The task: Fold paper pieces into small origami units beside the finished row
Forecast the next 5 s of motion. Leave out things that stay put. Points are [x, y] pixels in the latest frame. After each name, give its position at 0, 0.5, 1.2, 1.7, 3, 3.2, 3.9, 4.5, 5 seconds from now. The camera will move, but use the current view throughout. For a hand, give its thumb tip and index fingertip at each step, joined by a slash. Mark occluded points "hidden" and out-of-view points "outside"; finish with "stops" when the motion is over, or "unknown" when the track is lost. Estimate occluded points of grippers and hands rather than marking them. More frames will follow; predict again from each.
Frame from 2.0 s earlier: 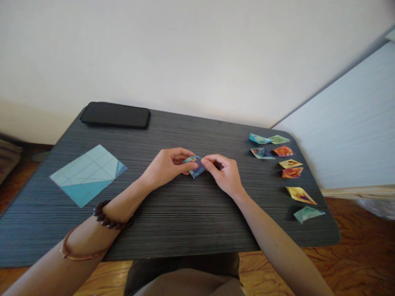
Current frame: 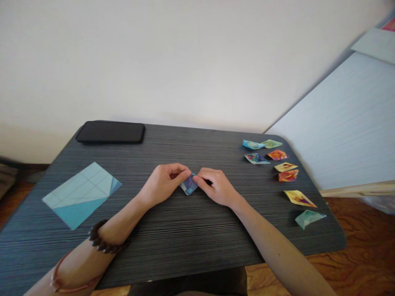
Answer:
blue multicolored folded origami paper: [189, 185] [191, 180] [193, 175] [193, 175] [191, 176] [191, 176] [192, 180] stops
left hand: [192, 173]/[192, 177] [191, 171]/[192, 176] [190, 184]/[191, 178] [187, 181]/[194, 177] [186, 175]/[185, 178] [185, 173]/[184, 176] [187, 176]/[183, 179] [187, 177]/[189, 171] [185, 177]/[190, 173]
right hand: [195, 179]/[202, 190] [198, 174]/[205, 188] [197, 177]/[195, 167] [198, 182]/[192, 172] [197, 174]/[199, 175] [198, 173]/[200, 176] [196, 173]/[201, 177] [198, 173]/[202, 174] [201, 175]/[202, 172]

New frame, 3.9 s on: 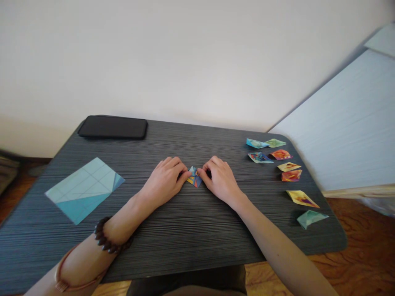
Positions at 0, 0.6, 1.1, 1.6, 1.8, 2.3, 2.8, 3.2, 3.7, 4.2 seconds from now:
left hand: [190, 173]/[186, 176] [190, 174]/[192, 168] [188, 174]/[192, 169] [186, 175]/[193, 172] [188, 174]/[191, 173] [195, 176]/[192, 172] [189, 174]/[191, 172] [191, 184]/[195, 173] [190, 168]/[192, 163] [191, 175]/[191, 167]

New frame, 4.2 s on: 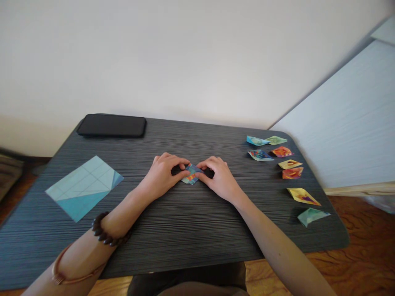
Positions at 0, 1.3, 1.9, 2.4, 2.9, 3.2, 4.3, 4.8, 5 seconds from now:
left hand: [190, 173]/[190, 165] [180, 179]/[188, 181] [192, 180]/[190, 175] [192, 173]/[193, 168] [190, 172]/[194, 171] [191, 173]/[194, 170] [190, 167]/[192, 179] [193, 175]/[191, 178] [191, 171]/[192, 180]
right hand: [196, 174]/[196, 170] [205, 179]/[195, 177] [198, 179]/[198, 174] [199, 174]/[200, 172] [201, 171]/[198, 175] [203, 169]/[200, 174] [201, 169]/[198, 182] [198, 175]/[194, 184] [199, 174]/[196, 184]

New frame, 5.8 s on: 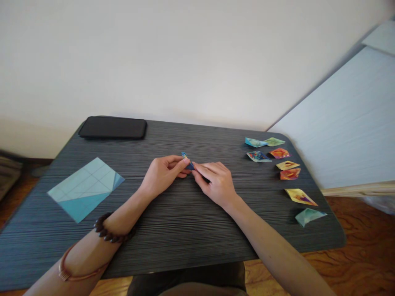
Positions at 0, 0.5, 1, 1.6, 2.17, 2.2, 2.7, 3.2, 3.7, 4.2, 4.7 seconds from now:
blue multicolored folded origami paper: [188, 163] [189, 163] [192, 166] [189, 168] [193, 173] [193, 174] [192, 172] [192, 169] [193, 172] stops
left hand: [190, 161]/[190, 162] [191, 163]/[193, 160] [191, 169]/[193, 157] [188, 170]/[189, 169] [189, 173]/[193, 170] [189, 173]/[193, 170] [189, 172]/[192, 165] [185, 171]/[191, 162] [191, 176]/[195, 165] [189, 175]/[195, 169] [189, 172]/[192, 169]
right hand: [196, 172]/[191, 166] [195, 172]/[192, 169] [197, 173]/[198, 178] [196, 173]/[196, 179] [196, 172]/[200, 179] [197, 172]/[200, 179] [198, 172]/[199, 176] [196, 174]/[200, 177] stops

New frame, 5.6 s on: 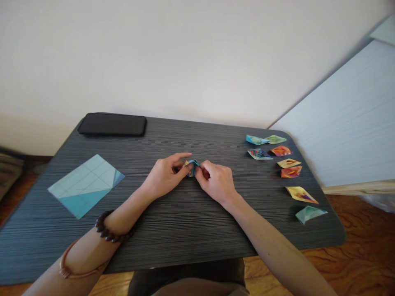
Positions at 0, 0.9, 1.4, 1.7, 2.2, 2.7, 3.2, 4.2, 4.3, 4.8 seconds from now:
left hand: [192, 167]/[192, 156] [192, 167]/[192, 157] [192, 175]/[193, 162] [193, 175]/[194, 163] [195, 173]/[193, 166] [194, 170]/[192, 167] [195, 173]/[191, 172] [195, 174]/[192, 166] [194, 173]/[192, 173] [194, 172]/[192, 174]

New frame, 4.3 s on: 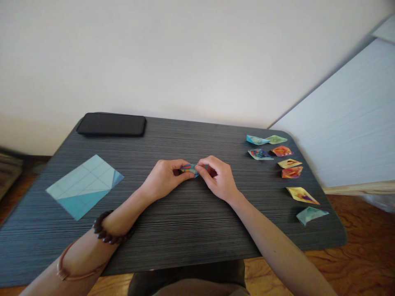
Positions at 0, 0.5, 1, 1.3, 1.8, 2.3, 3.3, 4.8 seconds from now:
blue multicolored folded origami paper: [191, 169] [193, 171] [192, 171] [193, 167] [195, 167] [196, 168] [197, 158] [194, 164]
left hand: [194, 174]/[192, 173] [194, 173]/[192, 175] [192, 166]/[191, 166] [190, 160]/[188, 160] [191, 162]/[190, 161] [192, 163]/[192, 163] [179, 150]/[180, 153] [190, 168]/[181, 169]
right hand: [198, 168]/[198, 170] [198, 168]/[198, 171] [198, 167]/[197, 169] [201, 165]/[198, 165] [202, 164]/[200, 164] [206, 164]/[204, 162] [216, 156]/[215, 156] [202, 167]/[201, 167]

